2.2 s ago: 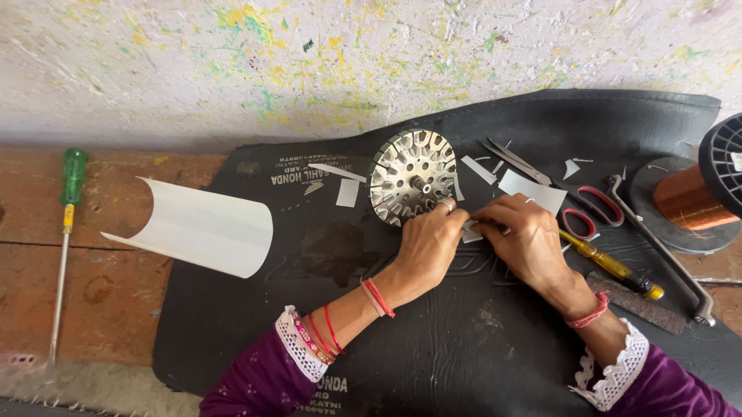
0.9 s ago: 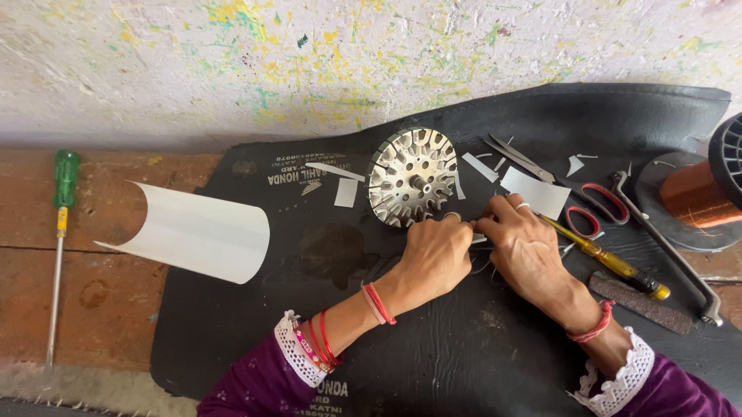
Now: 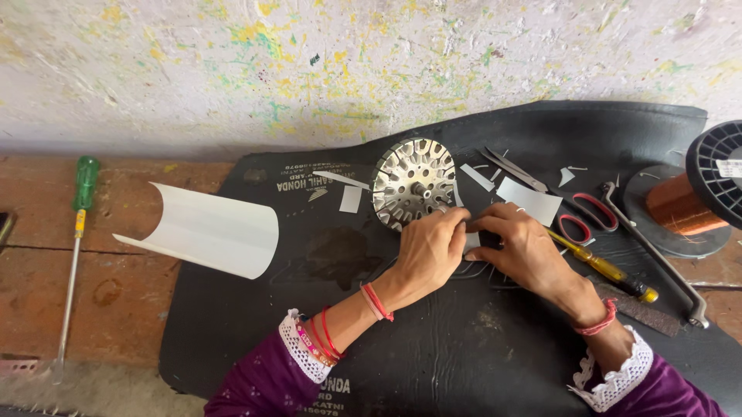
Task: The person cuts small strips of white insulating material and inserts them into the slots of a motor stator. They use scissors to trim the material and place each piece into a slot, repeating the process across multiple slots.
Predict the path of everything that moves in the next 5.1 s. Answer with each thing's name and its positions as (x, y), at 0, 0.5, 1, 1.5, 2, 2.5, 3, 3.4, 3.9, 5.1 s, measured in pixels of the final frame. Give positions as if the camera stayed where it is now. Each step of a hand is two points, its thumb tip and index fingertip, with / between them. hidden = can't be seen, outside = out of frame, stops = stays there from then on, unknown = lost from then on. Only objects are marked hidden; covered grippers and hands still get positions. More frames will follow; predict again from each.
small white insulating paper piece: (472, 240) (483, 232) (483, 226) (477, 224) (482, 228) (475, 228) (475, 221) (475, 244) (473, 243) (467, 231)
left hand: (462, 224)/(463, 217) (479, 232)/(474, 228) (477, 230)/(474, 220) (471, 227)/(471, 219) (473, 232)/(476, 228) (471, 222)/(470, 216) (474, 223)/(467, 211) (483, 253)/(462, 240) (471, 235)/(463, 229) (470, 244)/(457, 235)
right hand: (470, 255)/(473, 226) (491, 233)/(488, 219) (491, 225)/(488, 217) (487, 227)/(487, 215) (492, 230)/(488, 220) (486, 225)/(487, 217) (489, 218)/(489, 213) (523, 222)/(545, 213) (529, 227)/(532, 222) (510, 241)/(503, 230)

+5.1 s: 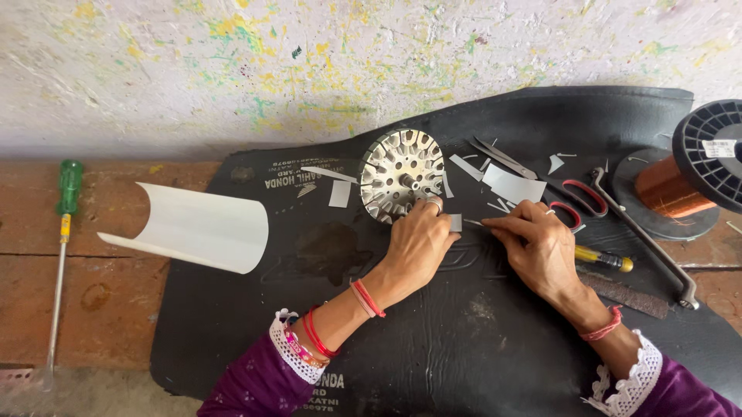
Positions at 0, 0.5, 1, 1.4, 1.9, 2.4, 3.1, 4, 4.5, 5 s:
yellow-handled screwdriver: (568, 249) (567, 249) (566, 254) (570, 252) (562, 255) (564, 254) (565, 246) (561, 253) (575, 260) (578, 261)
left hand: (457, 235)/(444, 227) (457, 236)/(442, 232) (452, 235)/(449, 235) (444, 237)/(444, 238) (441, 237)/(441, 237) (445, 239)/(445, 239) (442, 237)/(442, 236) (443, 240)/(445, 238) (451, 230)/(464, 211) (448, 225)/(457, 208)
right hand: (496, 231)/(489, 221) (491, 235)/(485, 226) (492, 235)/(483, 229) (493, 236)/(485, 232) (488, 229)/(483, 223) (486, 235)/(487, 234) (487, 242)/(483, 238) (490, 229)/(485, 223) (503, 223)/(499, 213) (503, 223)/(500, 216)

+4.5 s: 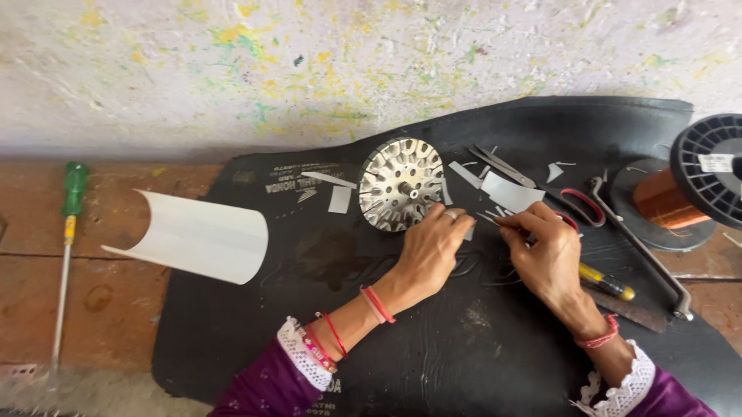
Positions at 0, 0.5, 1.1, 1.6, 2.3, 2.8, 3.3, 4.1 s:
yellow-handled screwdriver: (574, 265) (576, 267) (577, 264) (569, 257) (562, 255) (567, 258) (567, 257) (559, 255)
left hand: (451, 234)/(465, 216) (448, 229)/(458, 212) (457, 234)/(459, 211) (443, 239)/(445, 236) (446, 243)/(445, 241) (454, 246)/(450, 243) (447, 242)/(445, 242) (440, 247)/(442, 245)
right hand: (503, 228)/(499, 218) (504, 228)/(500, 221) (501, 233)/(498, 223) (492, 234)/(485, 225) (489, 235)/(482, 230) (491, 232)/(484, 226) (489, 235)/(486, 231) (488, 246)/(482, 238)

